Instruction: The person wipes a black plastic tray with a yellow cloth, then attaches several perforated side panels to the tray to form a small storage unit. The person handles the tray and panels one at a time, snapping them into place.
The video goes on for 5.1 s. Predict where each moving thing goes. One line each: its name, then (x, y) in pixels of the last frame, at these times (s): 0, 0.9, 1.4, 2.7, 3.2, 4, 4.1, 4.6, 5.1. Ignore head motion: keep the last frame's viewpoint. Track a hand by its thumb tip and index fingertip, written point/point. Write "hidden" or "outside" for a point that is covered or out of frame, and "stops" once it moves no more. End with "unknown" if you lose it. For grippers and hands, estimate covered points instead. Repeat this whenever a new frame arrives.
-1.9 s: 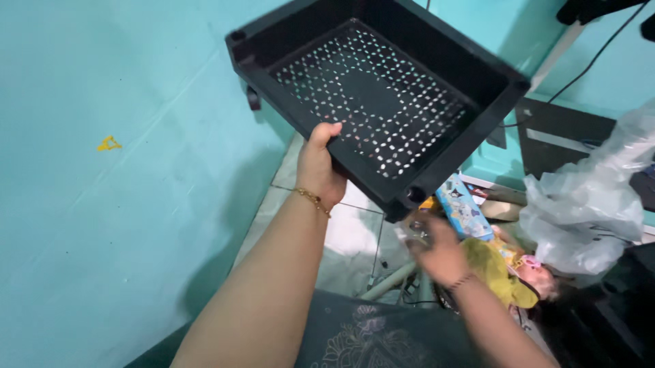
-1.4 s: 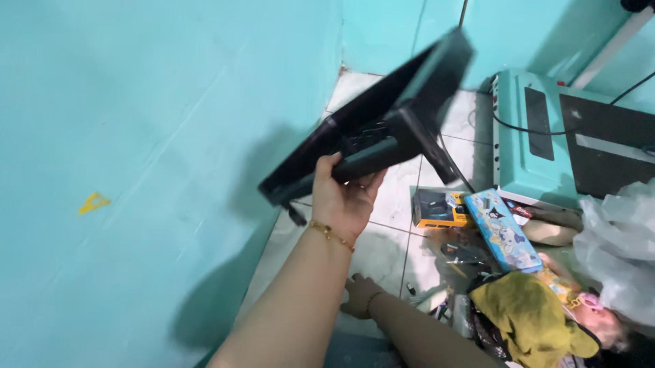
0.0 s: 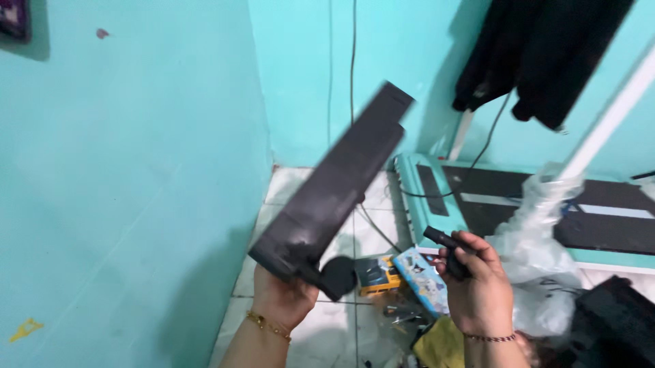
black plastic tray: (333, 184) (409, 337) outside (414, 343) (414, 341) outside outside outside outside
black caster wheel: (452, 251) (523, 323) (504, 345) outside (446, 324) outside outside outside outside
left hand: (283, 243)/(297, 235) (306, 263)/(292, 250) (430, 362)/(404, 293) outside/(415, 271) (423, 338)/(398, 258) outside/(435, 299) outside/(439, 305) outside/(441, 302) outside/(432, 297)
right hand: (461, 249)/(463, 233) (508, 338)/(510, 288) (507, 335)/(487, 284) (440, 364)/(505, 354) (461, 332)/(458, 304) outside/(454, 293) outside/(444, 302) (466, 367)/(449, 329) outside/(445, 314)

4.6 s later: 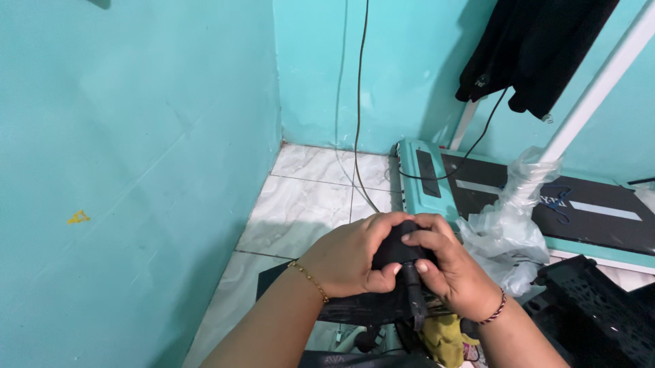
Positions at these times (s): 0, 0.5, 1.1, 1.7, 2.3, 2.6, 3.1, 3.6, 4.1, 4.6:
black plastic tray: (374, 278) (373, 275) (367, 274) (366, 233) (384, 276) (399, 258) (428, 258) (425, 266) (404, 259) (424, 280)
black caster wheel: (414, 298) (411, 298) (405, 299) (388, 259) (396, 254) (400, 251) (429, 236) (410, 235) (413, 240) (416, 246)
left hand: (393, 275)/(402, 218) (393, 274)/(395, 213) (391, 271)/(394, 210) (370, 232)/(358, 176) (384, 230)/(367, 201) (399, 219)/(392, 237) (428, 244)/(434, 226) (420, 226)/(416, 225) (419, 226)/(408, 211) (437, 264)/(429, 193)
right hand: (414, 264)/(406, 238) (413, 270)/(402, 224) (405, 269)/(400, 220) (418, 259)/(433, 219) (389, 255)/(428, 211) (415, 250)/(458, 216) (442, 248)/(492, 226) (447, 253)/(476, 218) (461, 238)/(450, 201) (472, 243)/(458, 211)

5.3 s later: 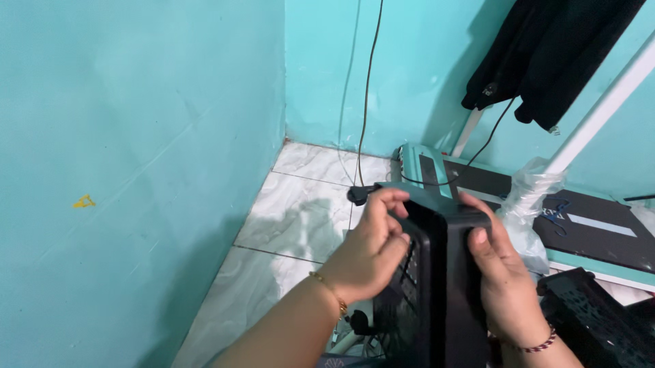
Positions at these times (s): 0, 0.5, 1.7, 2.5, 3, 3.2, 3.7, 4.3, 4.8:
black plastic tray: (428, 281) (428, 265) (433, 280) (426, 271) (428, 282) (423, 281) (420, 281) (417, 284) (414, 285)
black caster wheel: (371, 250) (339, 248) (418, 215) (420, 234) (409, 237) (406, 234) (396, 233) stops
left hand: (404, 238)/(401, 199) (295, 168)/(315, 175) (426, 234)/(406, 169) (432, 242)/(430, 226) (437, 249)/(429, 227) (430, 245)/(425, 224) (419, 240)/(415, 226) (397, 232)/(407, 220) (395, 230)/(416, 218)
right hand: (479, 228)/(462, 200) (521, 229)/(496, 194) (542, 260)/(519, 214) (496, 276)/(490, 216) (475, 251)/(480, 208) (472, 252)/(475, 209) (464, 253)/(469, 209) (460, 251)/(466, 208) (458, 249)/(463, 208)

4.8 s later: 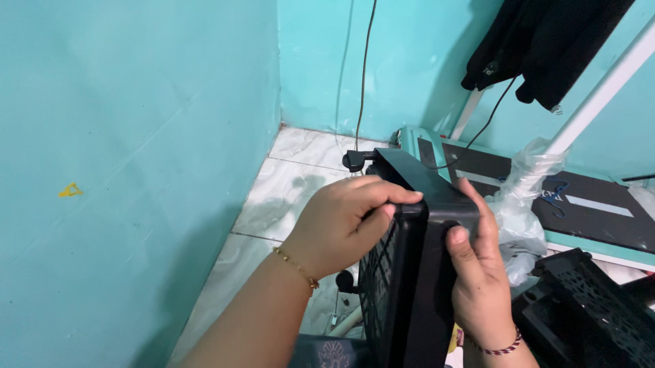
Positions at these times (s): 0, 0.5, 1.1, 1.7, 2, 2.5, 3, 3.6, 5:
black plastic tray: (411, 266) (421, 264) (434, 273) (382, 194) (314, 230) (298, 258) (296, 246) (296, 234) (296, 247)
black caster wheel: (394, 210) (390, 197) (384, 206) hidden hidden hidden hidden hidden hidden
black perforated side panel: (596, 294) (596, 294) hidden hidden hidden hidden hidden hidden (593, 315)
left hand: (392, 209)/(414, 196) (394, 206)/(411, 158) (400, 224)/(348, 134) (249, 156)/(277, 165) (250, 202)/(227, 193) (243, 239)/(233, 238) (246, 241)/(233, 243) (254, 228)/(239, 231) (326, 243)/(315, 221)
right hand: (457, 228)/(462, 187) (455, 239)/(441, 172) (433, 253)/(404, 212) (451, 123)/(455, 105) (359, 178)/(378, 171) (330, 214)/(342, 210) (326, 202)/(335, 201) (347, 274)/(347, 267) (603, 356)/(621, 349)

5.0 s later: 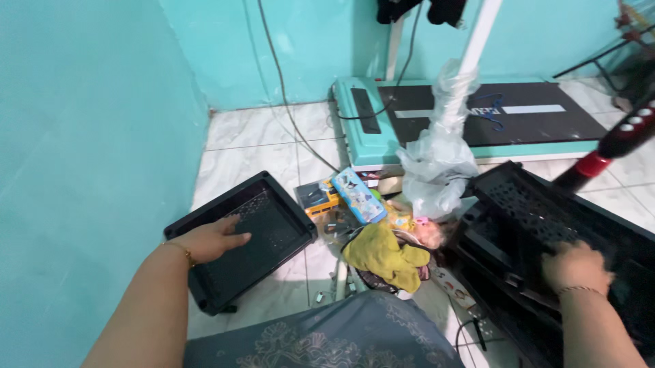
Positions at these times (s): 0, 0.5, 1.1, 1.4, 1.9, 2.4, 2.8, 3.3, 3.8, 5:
black plastic tray: (244, 240) (244, 240) (244, 240) (244, 240) (244, 240) (244, 240) (238, 231) (235, 227) (246, 230) (250, 228)
black perforated side panel: (532, 220) (358, 162) (266, 189) (265, 169) (254, 175) (279, 181) (303, 158) (290, 166) (287, 169) (281, 171)
left hand: (247, 238)/(235, 216) (173, 178)/(208, 182) (186, 192)/(184, 182) (181, 200)/(175, 187) (183, 174)/(207, 165) (174, 178)/(193, 179) (196, 241)/(194, 244) (197, 236)/(189, 238) (206, 239)/(204, 250) (205, 235)/(199, 248)
right hand: (544, 256)/(558, 244) (406, 228)/(391, 205) (265, 259)/(245, 253) (271, 211)/(277, 195) (277, 206)/(263, 184) (295, 184)/(298, 169) (304, 154)/(308, 140) (290, 162)/(291, 147) (284, 158)/(283, 150) (281, 164)/(279, 154)

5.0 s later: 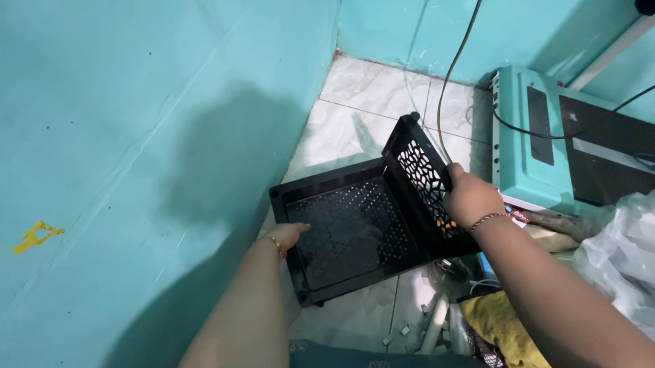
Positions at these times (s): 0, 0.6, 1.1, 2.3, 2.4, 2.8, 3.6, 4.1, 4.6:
black plastic tray: (350, 229) (351, 230) (346, 232) (353, 260) (353, 260) (353, 260) (353, 260) (353, 260) (350, 235)
black perforated side panel: hidden hidden hidden outside outside outside (499, 276) (429, 250) (308, 220)
left hand: (308, 225)/(291, 229) (310, 224)/(298, 230) (308, 225)/(293, 230) (488, 332)/(455, 268) (518, 352)/(480, 281) outside/(593, 340) (437, 267)/(435, 235) (316, 246)/(337, 177) (233, 189)/(250, 191)
right hand: (455, 194)/(453, 175) (454, 192)/(453, 174) (451, 190)/(449, 174) outside outside outside outside (522, 224)/(467, 218) (347, 227)/(346, 186)

